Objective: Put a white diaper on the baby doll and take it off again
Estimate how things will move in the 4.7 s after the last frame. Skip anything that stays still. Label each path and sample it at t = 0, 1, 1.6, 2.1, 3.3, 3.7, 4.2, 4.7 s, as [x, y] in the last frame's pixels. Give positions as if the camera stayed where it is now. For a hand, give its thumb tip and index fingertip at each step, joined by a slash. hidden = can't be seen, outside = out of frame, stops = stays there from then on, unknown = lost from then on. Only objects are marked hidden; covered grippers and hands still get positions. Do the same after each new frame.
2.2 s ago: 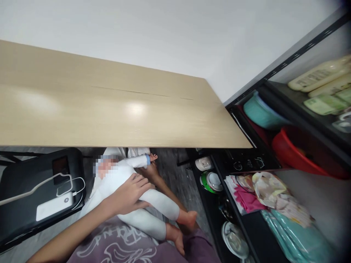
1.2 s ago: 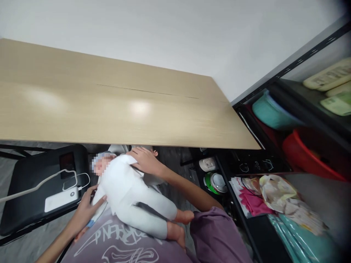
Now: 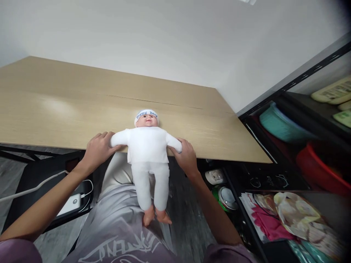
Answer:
baby doll in white outfit: [148, 158] [144, 118] [144, 104] [144, 103] [143, 99] stops
white diaper: [148, 158] [148, 158] [148, 158] [148, 158] [148, 158] [148, 158] [150, 175] [155, 206]
left hand: [123, 144]/[114, 138] [128, 108]/[120, 106] [130, 96]/[122, 90] [118, 100]/[113, 94] [115, 96]/[112, 92] [142, 173]/[147, 172] [144, 175]/[139, 177] [151, 195]/[146, 184]
right hand: [171, 145]/[174, 141] [161, 112]/[165, 112] [158, 99]/[162, 100] [171, 107]/[173, 103] [173, 109]/[174, 106] [172, 113]/[175, 109] [164, 170]/[166, 167] [157, 190]/[156, 183]

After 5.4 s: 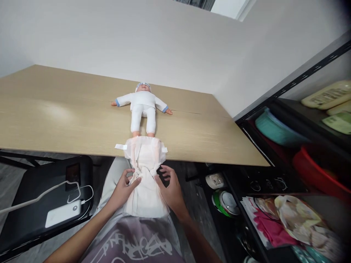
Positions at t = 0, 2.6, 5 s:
white diaper: [146, 178] hidden [144, 115]
left hand: [142, 177]/[135, 173] [154, 109]/[161, 104] [136, 98]/[133, 102]

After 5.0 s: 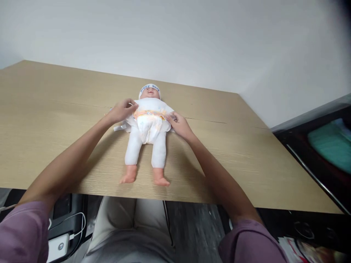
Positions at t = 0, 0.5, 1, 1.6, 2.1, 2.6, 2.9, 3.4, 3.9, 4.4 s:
left hand: [138, 106]/[135, 110] [169, 127]/[164, 119] [165, 130]/[164, 118] [166, 129]/[164, 111] [125, 121]/[122, 120] [122, 121]/[115, 126] [142, 110]/[136, 120] [139, 112]/[134, 113] [130, 110]/[126, 105] [144, 147]/[136, 145]
right hand: [166, 115]/[167, 121] [171, 130]/[178, 132] [174, 121]/[180, 128] [162, 127]/[157, 119] [163, 128]/[155, 118] [135, 121]/[133, 110] [133, 120]/[134, 105] [143, 115]/[137, 106] [151, 118]/[146, 117] [153, 150]/[153, 149]

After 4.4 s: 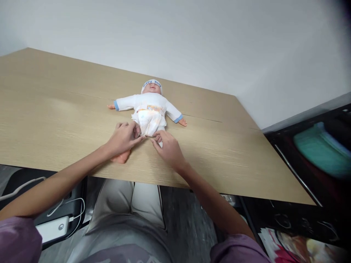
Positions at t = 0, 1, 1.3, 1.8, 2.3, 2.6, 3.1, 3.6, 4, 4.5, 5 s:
baby doll in white outfit: [149, 115] [149, 115] [149, 115] [149, 115] [149, 115] [149, 115] [149, 115] [151, 113] [168, 164] [147, 248] [145, 250]
white diaper: [149, 121] [150, 120] [149, 120] [150, 121] [150, 120] [150, 120] [151, 120] [151, 120] [178, 182] [157, 250] [156, 243]
left hand: [145, 137]/[138, 134] [146, 131]/[140, 128] [145, 130]/[135, 122] [147, 128]/[144, 126] [147, 125]/[145, 124] [146, 120]/[142, 127] [133, 113]/[129, 106] [136, 105]/[128, 102] [129, 163]/[122, 151] [108, 259]/[103, 246] outside/[127, 231]
right hand: [153, 140]/[153, 139] [149, 137]/[153, 133] [154, 131]/[160, 129] [152, 131]/[155, 134] [153, 131]/[156, 134] [155, 130]/[156, 130] [173, 121]/[177, 113] [168, 111]/[171, 114] [182, 142]/[180, 140] [154, 208]/[151, 195] [162, 223]/[159, 221]

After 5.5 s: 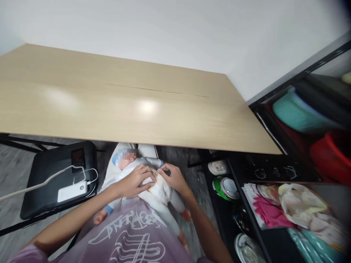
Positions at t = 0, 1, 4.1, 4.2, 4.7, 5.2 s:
baby doll in white outfit: [147, 183] [145, 185] [139, 189] [139, 189] [140, 189] [138, 198]
white diaper: [156, 188] [154, 192] [146, 146] stops
left hand: [154, 185]/[155, 182] [147, 186]/[147, 184] [160, 206]/[169, 195] [160, 208]/[169, 196] [131, 189]/[135, 177] [112, 204]/[110, 187]
right hand: [160, 169]/[160, 172] [151, 171]/[148, 171] [164, 151]/[163, 149] [168, 151]/[165, 149] [146, 165]/[147, 161] [149, 168]/[147, 161]

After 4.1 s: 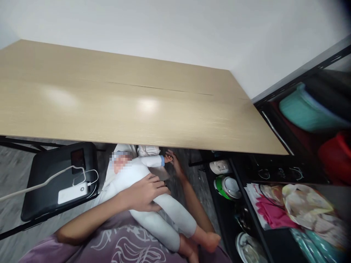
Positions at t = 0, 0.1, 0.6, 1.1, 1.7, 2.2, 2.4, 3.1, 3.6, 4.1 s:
baby doll in white outfit: [140, 193] [141, 193] [142, 193] [139, 203] [150, 152] [146, 123] [145, 109] [147, 86] stops
left hand: [162, 211]/[172, 199] [162, 213]/[172, 201] [133, 193]/[136, 180] [113, 208]/[111, 191] [125, 139]/[119, 121] [126, 110]/[117, 108] [126, 101]/[118, 99] [129, 81]/[121, 74] [123, 84]/[119, 76] [118, 84]/[117, 78]
right hand: [165, 152]/[165, 149] [170, 152]/[166, 150] [147, 167]/[149, 163] [150, 172]/[149, 164] [173, 134]/[177, 129] [167, 112]/[171, 111] [164, 102]/[169, 102] [164, 84]/[170, 80] [170, 88]/[174, 84] [171, 87]/[174, 83]

